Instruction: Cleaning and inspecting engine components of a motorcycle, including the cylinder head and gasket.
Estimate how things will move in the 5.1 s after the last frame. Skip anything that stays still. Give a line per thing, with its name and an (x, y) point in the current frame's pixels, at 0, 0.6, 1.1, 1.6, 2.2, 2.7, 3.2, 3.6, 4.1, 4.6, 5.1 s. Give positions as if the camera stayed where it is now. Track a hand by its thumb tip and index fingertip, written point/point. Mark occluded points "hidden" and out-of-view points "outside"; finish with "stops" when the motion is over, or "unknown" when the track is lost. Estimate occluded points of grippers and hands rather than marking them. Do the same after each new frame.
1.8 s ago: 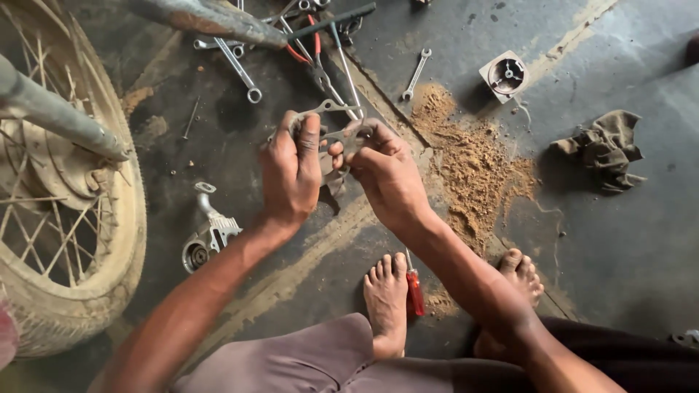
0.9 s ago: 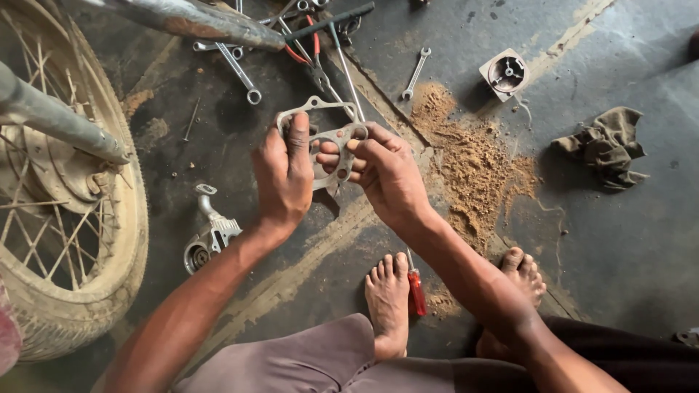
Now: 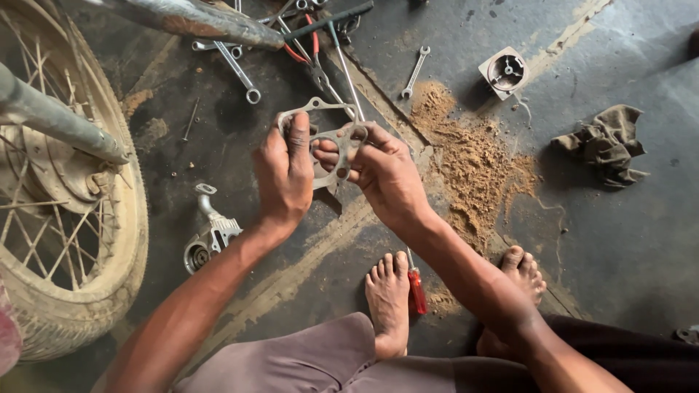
right hand: (356, 142)/(345, 131) (355, 146)/(348, 133) (358, 144)/(346, 133) (362, 143)/(348, 135) (365, 144)/(347, 134) (371, 153)/(349, 128) (373, 154)/(349, 122) (371, 142)/(350, 129) (373, 154)/(346, 126) stops

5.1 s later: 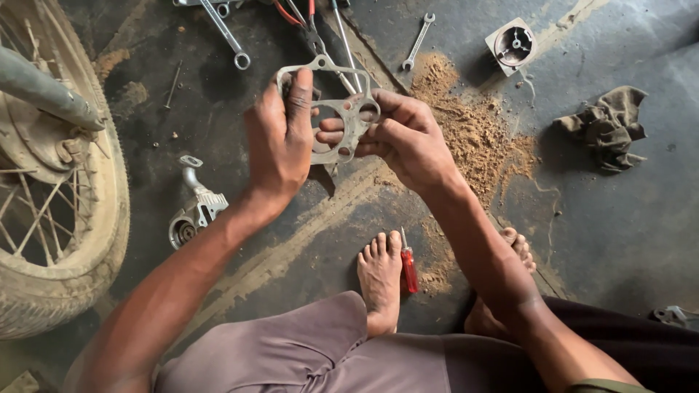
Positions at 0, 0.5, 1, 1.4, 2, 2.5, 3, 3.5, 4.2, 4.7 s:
left hand: (305, 75)/(314, 91) (316, 82)/(322, 97) (314, 82)/(325, 96) (316, 83)/(326, 98) (313, 85)/(319, 101) (314, 85)/(321, 99) (319, 88)/(325, 105) (314, 88)/(318, 107) (314, 90)/(317, 106) (315, 90)/(323, 108)
right hand: (376, 127)/(345, 96) (367, 112)/(346, 106) (361, 122)/(347, 109) (357, 123)/(348, 112) (359, 119)/(344, 110) (362, 117)/(345, 111) (364, 111)/(347, 113) (361, 114)/(345, 113) (360, 119)/(345, 113) (376, 98)/(344, 112)

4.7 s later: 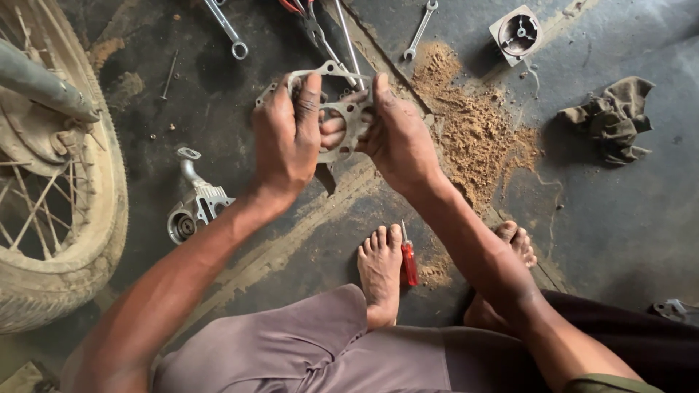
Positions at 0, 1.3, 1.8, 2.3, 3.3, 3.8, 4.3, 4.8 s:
grey metal cylinder head gasket: (331, 107) (342, 109) (329, 102) (328, 102) (326, 101) (319, 95) stops
dark greasy rag: (325, 178) (329, 179) (324, 172) (325, 171) (327, 161) stops
left hand: (315, 80)/(323, 99) (329, 84)/(334, 101) (305, 68)/(316, 92) (308, 70)/(311, 87) (305, 69)/(314, 88) (294, 66)/(305, 93) stops
right hand: (376, 89)/(344, 104) (355, 112)/(348, 109) (350, 122)/(339, 93) (357, 114)/(341, 95) (356, 112)/(343, 92) (354, 114)/(344, 87) (354, 112)/(342, 84) (345, 120)/(341, 86)

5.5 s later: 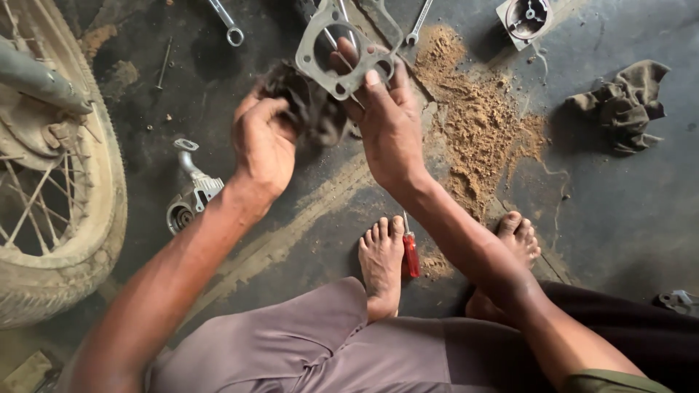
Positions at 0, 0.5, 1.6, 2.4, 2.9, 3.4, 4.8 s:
grey metal cylinder head gasket: (349, 42) (334, 44) (359, 46) (379, 30) (369, 39) (369, 40) (364, 43)
dark greasy rag: (304, 100) (312, 99) (304, 76) (296, 63) (297, 77) (294, 85) (293, 87)
left hand: (271, 87)/(282, 76) (322, 95)/(304, 84) (334, 85)/(318, 64) (309, 70)/(304, 44) (332, 74)/(331, 64) (326, 89)/(320, 78) (328, 91)/(326, 69)
right hand: (371, 75)/(367, 45) (356, 91)/(344, 65) (373, 95)/(365, 69) (392, 85)/(382, 59) (383, 94)/(371, 67) (383, 100)/(373, 74) (377, 103)/(368, 77)

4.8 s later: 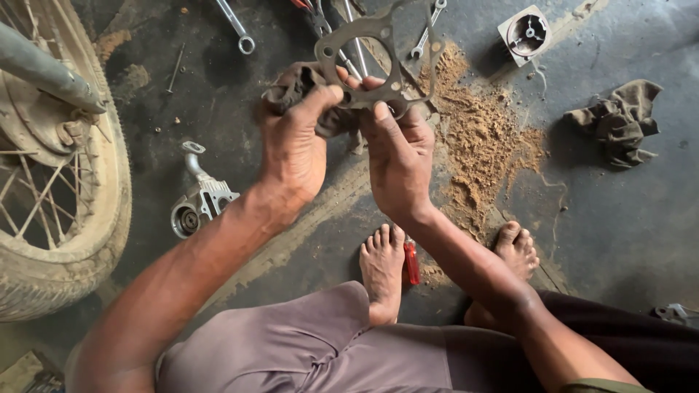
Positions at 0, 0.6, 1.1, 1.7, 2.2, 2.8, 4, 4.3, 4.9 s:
grey metal cylinder head gasket: (374, 55) (367, 54) (342, 44) (293, 4) (277, 6) outside outside outside outside
dark greasy rag: (306, 93) (302, 92) (316, 99) (261, 94) (235, 91) (234, 74) (252, 42) (221, 33) (256, 26)
left hand: (338, 98)/(338, 77) (335, 93)/(333, 78) (318, 103)/(319, 67) (286, 70)/(271, 53) (245, 51)/(249, 49) (234, 28)/(252, 41) (266, 6)/outside outside outside
right hand: (384, 111)/(375, 87) (382, 110)/(370, 88) (365, 90)/(349, 74) (314, 52)/(316, 54) (294, 30)/(284, 60) (282, 44)/(283, 64) (283, 1)/outside outside outside

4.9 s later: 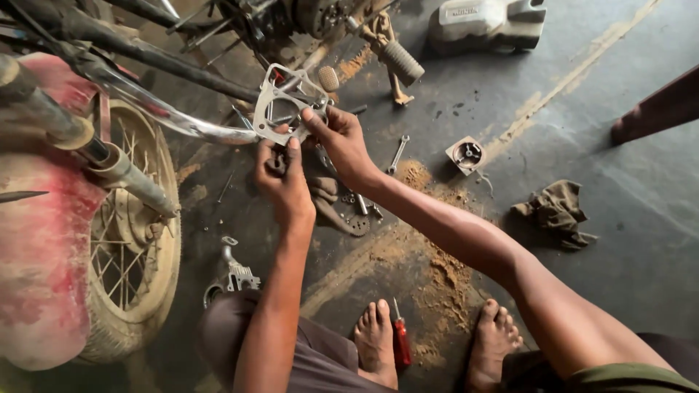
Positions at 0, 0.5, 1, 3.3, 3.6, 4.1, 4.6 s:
grey metal cylinder head gasket: (288, 105) (294, 105) (293, 104) (293, 116) (297, 116) (307, 111) (330, 115)
dark greasy rag: (280, 162) (278, 160) (274, 157) (267, 154) (269, 155) (288, 154) (349, 196)
left hand: (291, 140)/(286, 130) (293, 135)/(292, 129) (287, 132)/(291, 136) (271, 124)/(281, 140) (283, 131)/(292, 146) (298, 129)/(303, 142) (327, 144)/(328, 148)
right hand: (306, 117)/(300, 123) (320, 111)/(312, 129) (345, 83)/(345, 90) unknown

